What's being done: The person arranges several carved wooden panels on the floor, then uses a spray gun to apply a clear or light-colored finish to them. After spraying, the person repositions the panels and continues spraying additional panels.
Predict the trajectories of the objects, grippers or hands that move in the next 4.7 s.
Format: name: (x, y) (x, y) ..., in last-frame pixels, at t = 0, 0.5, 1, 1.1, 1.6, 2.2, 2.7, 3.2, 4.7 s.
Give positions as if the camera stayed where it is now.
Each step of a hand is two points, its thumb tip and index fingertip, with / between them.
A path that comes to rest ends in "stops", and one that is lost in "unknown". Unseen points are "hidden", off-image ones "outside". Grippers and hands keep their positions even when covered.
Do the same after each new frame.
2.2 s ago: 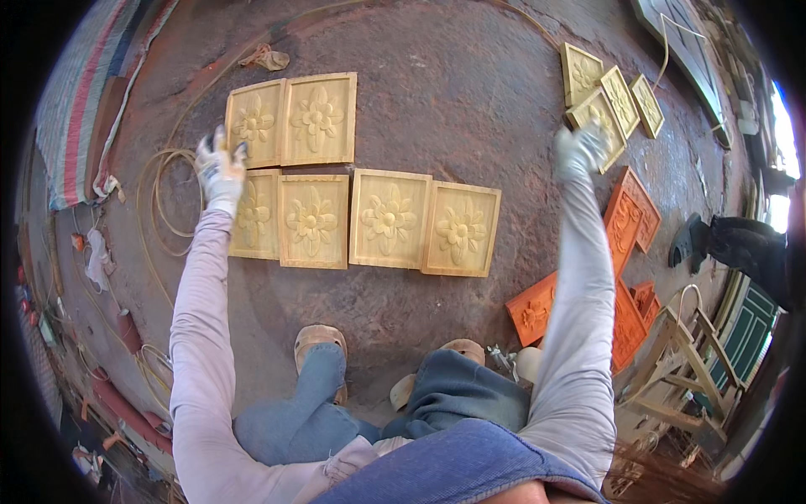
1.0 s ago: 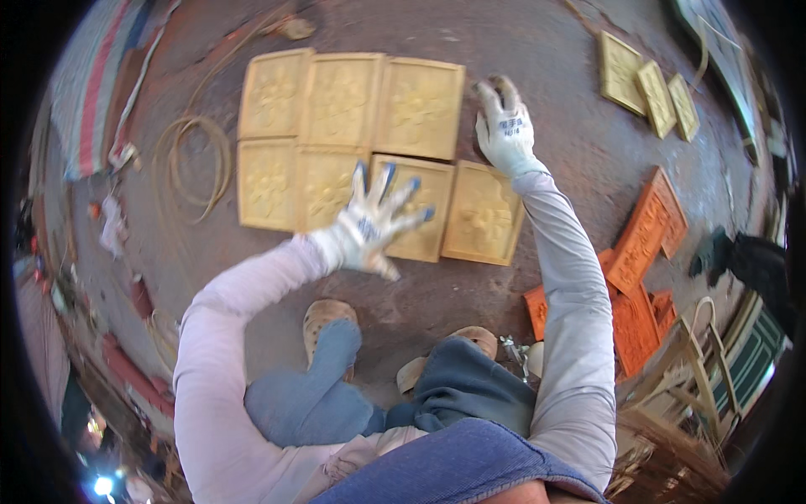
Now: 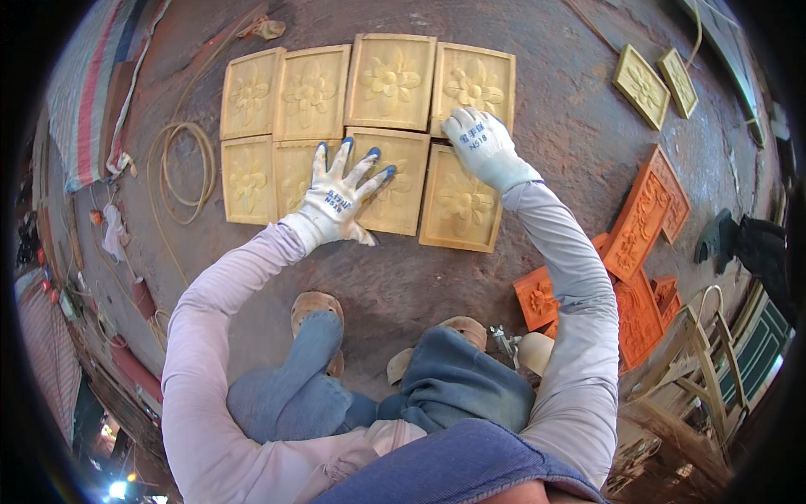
yellow flower-carved wooden panel: (642, 87) (636, 85) (564, 104) (540, 99) stops
yellow flower-carved wooden panel: (679, 83) (679, 83) (679, 83) (679, 83) (679, 83) (677, 86) (669, 89) (608, 124) (533, 189)
left hand: (370, 244)/(391, 168) (437, 238)/(479, 178) (432, 231)/(477, 171) (430, 230)/(471, 166) (561, 156)/(565, 108) (557, 161)/(552, 118) (555, 157)/(552, 114) (557, 134)/(551, 108) (231, 179)/(218, 171)
right hand: (455, 138)/(449, 130) (597, 78)/(619, 78) (574, 152)/(570, 139) (558, 145)/(551, 133) (615, 95)/(633, 90) (653, 99)/(662, 94) (656, 100)/(667, 98) (632, 149)/(639, 154) (503, 212)/(554, 174)

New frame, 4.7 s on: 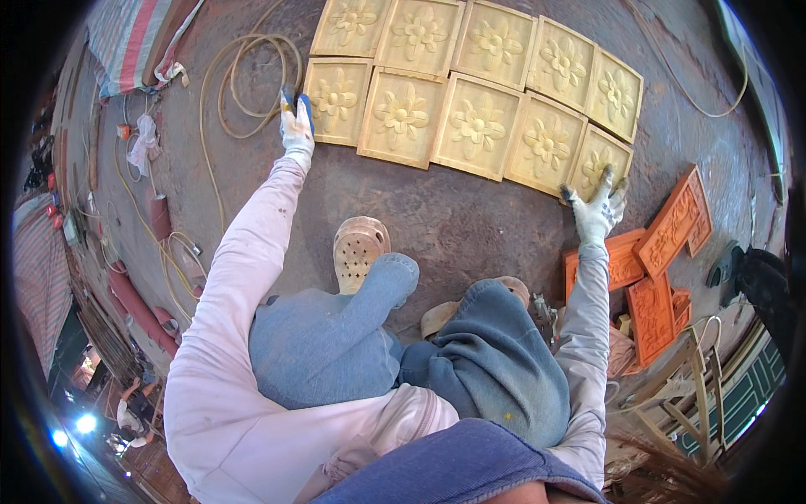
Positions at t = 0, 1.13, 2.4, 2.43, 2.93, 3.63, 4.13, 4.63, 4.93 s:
spray gun with white cup: (543, 325) (543, 325) (543, 325) (543, 325) (543, 325) (543, 325) (544, 328) (558, 310) (603, 262)
left hand: (301, 99)/(286, 91) outside (553, 54)/(555, 22) (552, 54)/(555, 22) (580, 67)/(585, 29) (597, 108)/(613, 72) (585, 179)/(611, 148) (536, 200)/(563, 178) (524, 181)/(547, 152)
right hand: (564, 189)/(612, 166) (410, 170)/(394, 133) (447, 185)/(449, 136) (457, 188)/(463, 140) (543, 209)/(571, 177) (608, 282)/(641, 270) (531, 347)/(536, 337) (540, 325)/(543, 317) (579, 279)/(589, 259)

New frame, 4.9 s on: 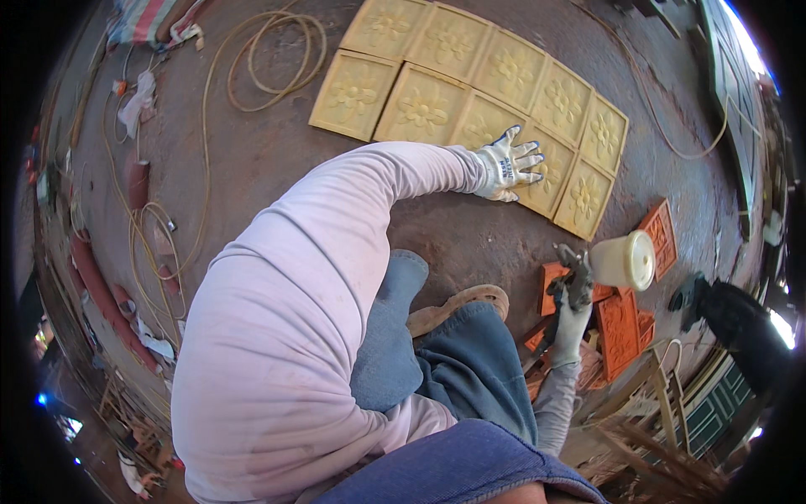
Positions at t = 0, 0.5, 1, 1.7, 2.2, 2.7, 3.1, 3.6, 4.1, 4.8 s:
spray gun with white cup: (584, 270) (446, 78) (407, 157) (606, 279) (562, 102) outside (674, 154) (596, 201) (568, 197) (592, 105)
left hand: (513, 196)/(536, 173) (393, 109)/(384, 75) (324, 151)/(307, 123) (357, 174)/(355, 136) (434, 211)/(454, 176) (413, 189)/(423, 154) (390, 138)/(396, 115) (490, 170)/(499, 162) (566, 176)/(596, 184) (559, 139)/(568, 100)
right hand: (560, 286)/(568, 269) (424, 95)/(424, 85) (383, 183)/(384, 150) (582, 277)/(594, 264) (540, 111)/(554, 90) outside (654, 138)/(660, 142) (578, 208)/(575, 202) (544, 203)/(550, 186) (571, 110)/(575, 94)

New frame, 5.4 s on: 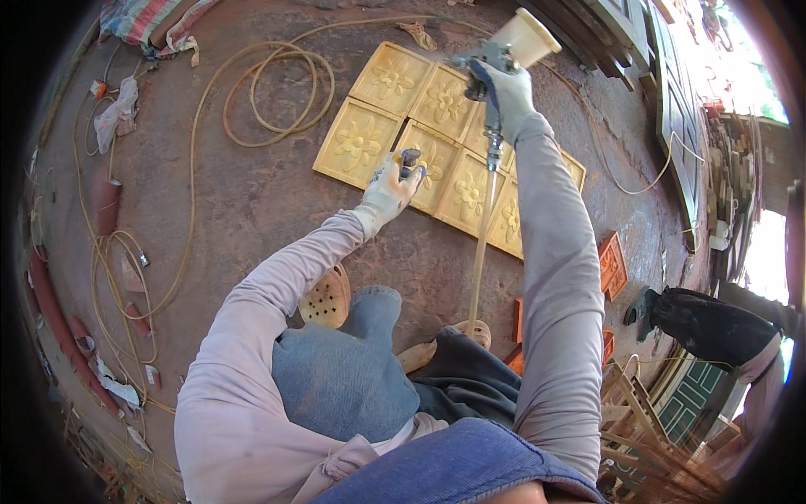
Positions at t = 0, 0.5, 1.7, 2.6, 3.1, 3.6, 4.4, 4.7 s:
spray gun with white cup: (496, 63) (617, 173) (488, 81) (579, 178) (452, 83) (574, 189) (511, 168) (445, 136)
left hand: (421, 173)/(412, 160) (401, 167)/(394, 157) (308, 136)/(296, 113) (230, 154)/(209, 142) (284, 168)/(263, 150) (298, 201)/(285, 179) (361, 291)/(371, 279) (361, 295)/(373, 274)
right hand: (477, 63)/(480, 58) (601, 164)/(603, 163) (469, 87)/(471, 84) (567, 180)/(568, 176) (437, 93)/(438, 91) (560, 193)/(561, 185) (493, 175)/(491, 162) (430, 145)/(428, 140)

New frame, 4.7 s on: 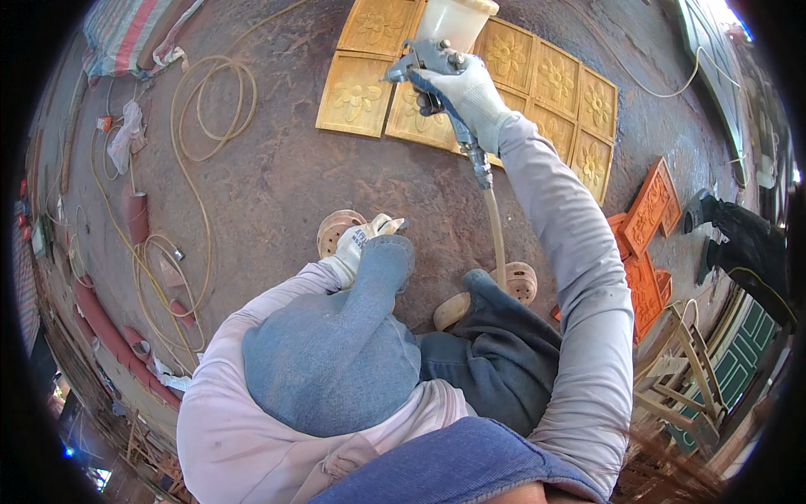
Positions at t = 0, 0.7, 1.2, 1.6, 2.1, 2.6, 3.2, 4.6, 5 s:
spray gun with white cup: (436, 60) (643, 178) (552, 133) (418, 73) (589, 157) (651, 213) (560, 166) (528, 164) (529, 147)
left hand: (391, 247)/(402, 223) (387, 240)/(392, 225) (389, 244)/(395, 231) (395, 241)/(399, 225) (386, 241)/(394, 219) (383, 239)/(387, 216) (528, 134)/(549, 156) (494, 135)/(514, 145) (495, 115)/(525, 127)
right hand: (420, 73)/(421, 70) (620, 179)/(630, 172) (537, 143)/(535, 134) (409, 91)/(408, 89) (571, 165)/(573, 160) (634, 219)/(645, 207) (549, 180)/(549, 163) (559, 190)/(567, 182) (565, 181)/(567, 173)

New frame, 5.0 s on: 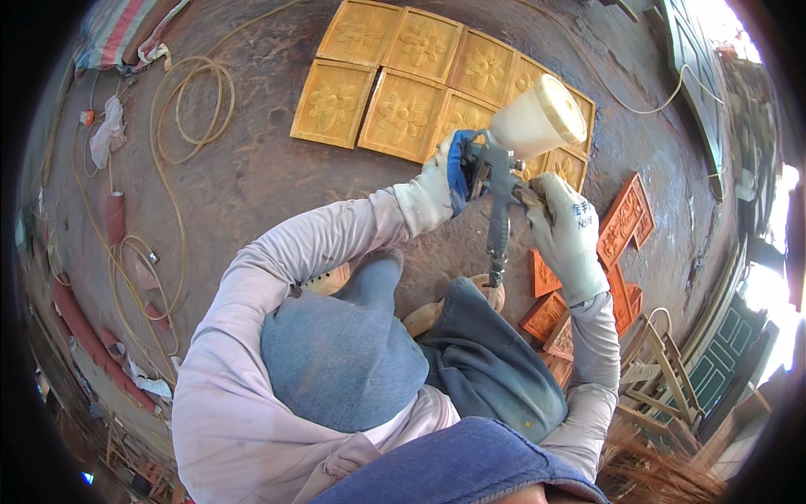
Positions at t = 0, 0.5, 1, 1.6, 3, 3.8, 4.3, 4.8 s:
spray gun with white cup: (500, 164) (532, 102) (512, 118) (378, 39) (367, 79) (448, 65) (478, 67) (456, 75)
left hand: (469, 131)/(498, 143) (495, 58)/(515, 74) (483, 90)/(502, 103) (316, 165)/(307, 152) (271, 271)/(253, 263) (370, 80)/(363, 88) (425, 62)/(420, 80) (404, 79)/(409, 95)
right hand: (534, 199)/(536, 191) (558, 135)/(566, 131) (510, 135)/(523, 113) (381, 76)/(361, 47) (358, 112)/(365, 97) (428, 92)/(430, 72) (454, 82)/(451, 69) (434, 97)/(431, 80)

